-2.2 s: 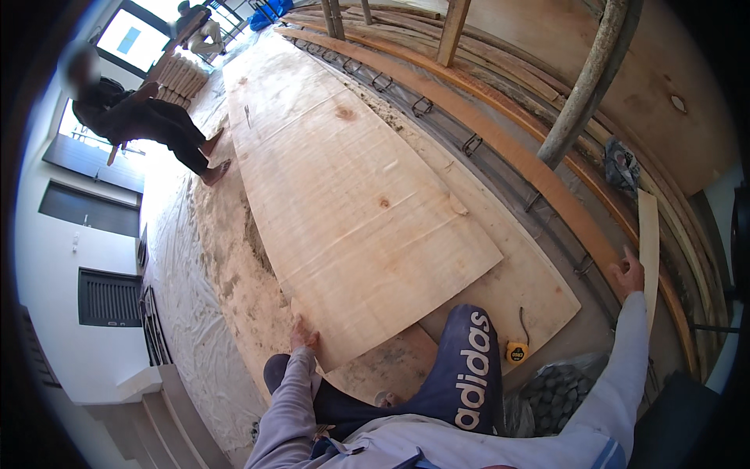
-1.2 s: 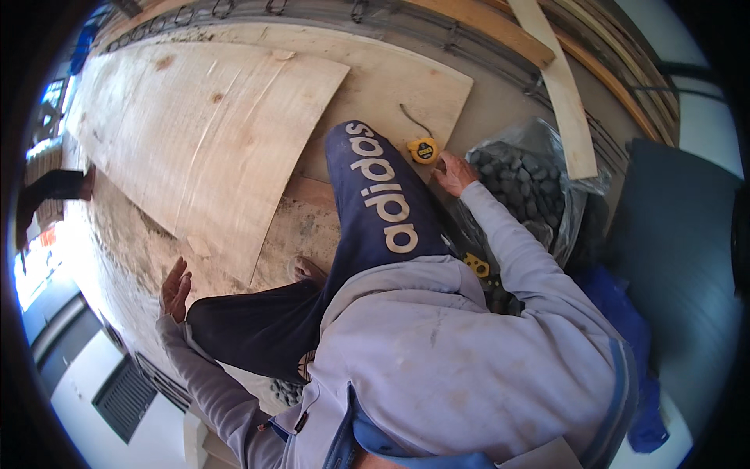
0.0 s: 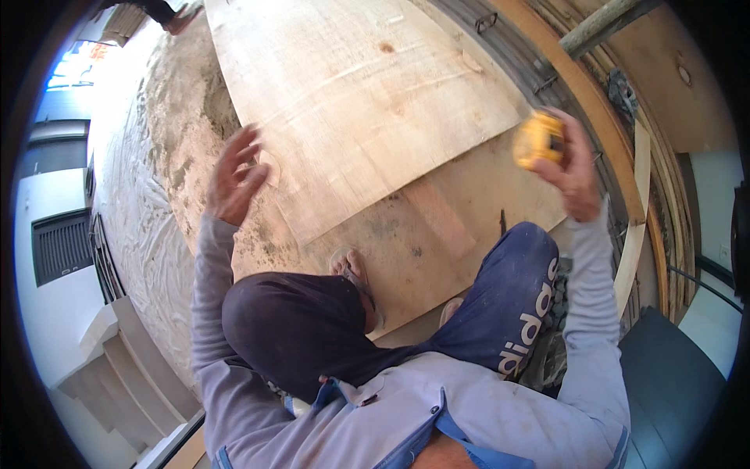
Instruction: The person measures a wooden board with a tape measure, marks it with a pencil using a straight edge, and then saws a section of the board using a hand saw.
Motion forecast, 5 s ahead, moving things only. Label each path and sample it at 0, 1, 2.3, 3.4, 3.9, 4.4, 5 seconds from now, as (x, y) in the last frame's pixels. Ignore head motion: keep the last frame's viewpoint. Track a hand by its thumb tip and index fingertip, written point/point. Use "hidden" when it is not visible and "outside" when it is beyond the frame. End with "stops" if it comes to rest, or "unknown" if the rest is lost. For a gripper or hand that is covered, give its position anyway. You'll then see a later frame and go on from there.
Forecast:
yellow tape measure: (540, 141) (276, 227) (278, 255) (277, 252) (276, 255) (274, 259) (269, 265)
teal pencil: hidden hidden hidden hidden (363, 222) (450, 124) (416, 143)
left hand: (267, 167)/(250, 128) (276, 231)/(284, 217) (278, 260)/(287, 247) (273, 258)/(282, 248) (268, 268)/(277, 257) stops
right hand: (534, 161)/(543, 113) (504, 102)/(509, 110) outside/(339, 437) (357, 418)/(361, 415) (343, 228)/(350, 228) (437, 93)/(432, 109) (420, 125)/(417, 137)

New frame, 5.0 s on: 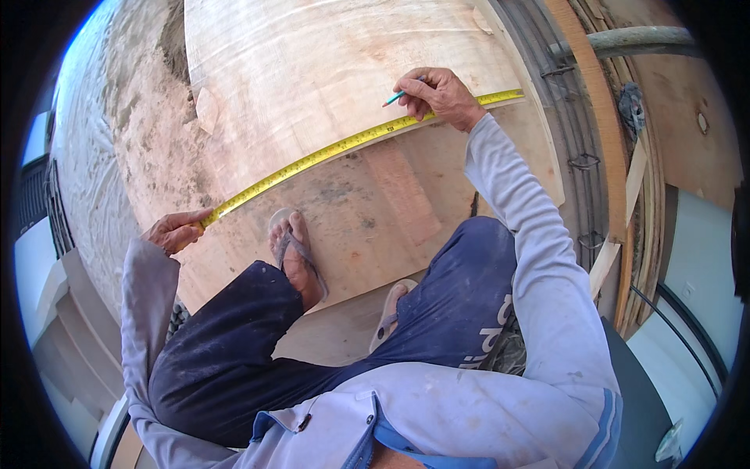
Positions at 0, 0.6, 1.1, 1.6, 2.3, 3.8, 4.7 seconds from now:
yellow tape measure: (200, 225) (201, 224) (198, 229) (199, 228) (198, 223) (67, 323) hidden
teal pencil: (397, 96) (408, 108) (405, 109) (405, 110) (430, 89) hidden hidden
left hand: (197, 229)/(210, 214) (197, 232)/(209, 218) (195, 233)/(207, 220) (197, 231)/(209, 219) (194, 225)/(208, 214) (60, 316)/(66, 302) unknown
right hand: (408, 76)/(401, 89) (402, 116)/(399, 116) (398, 115)/(397, 116) (396, 118)/(396, 119) (419, 90)/(417, 92) unknown

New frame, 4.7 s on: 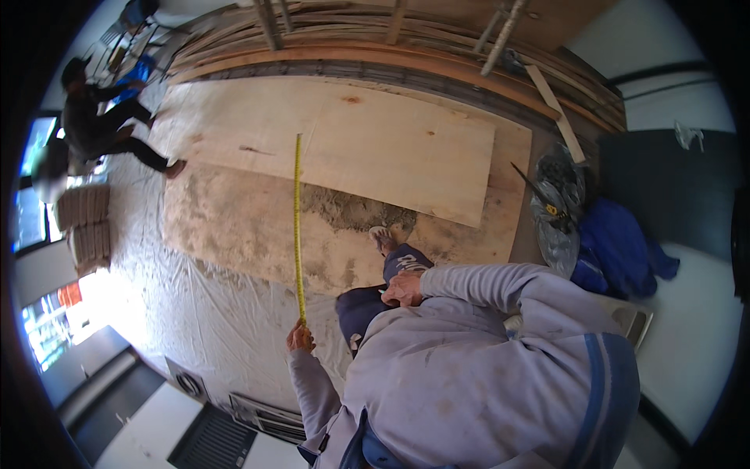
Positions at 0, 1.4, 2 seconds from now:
yellow tape measure: (302, 329) (286, 188) (293, 207)
left hand: (300, 327)/(301, 318) (284, 186)/(287, 185) (293, 205)/(297, 204)
right hand: (396, 306)/(394, 304) (329, 207)/(328, 214) (323, 137)/(324, 144)

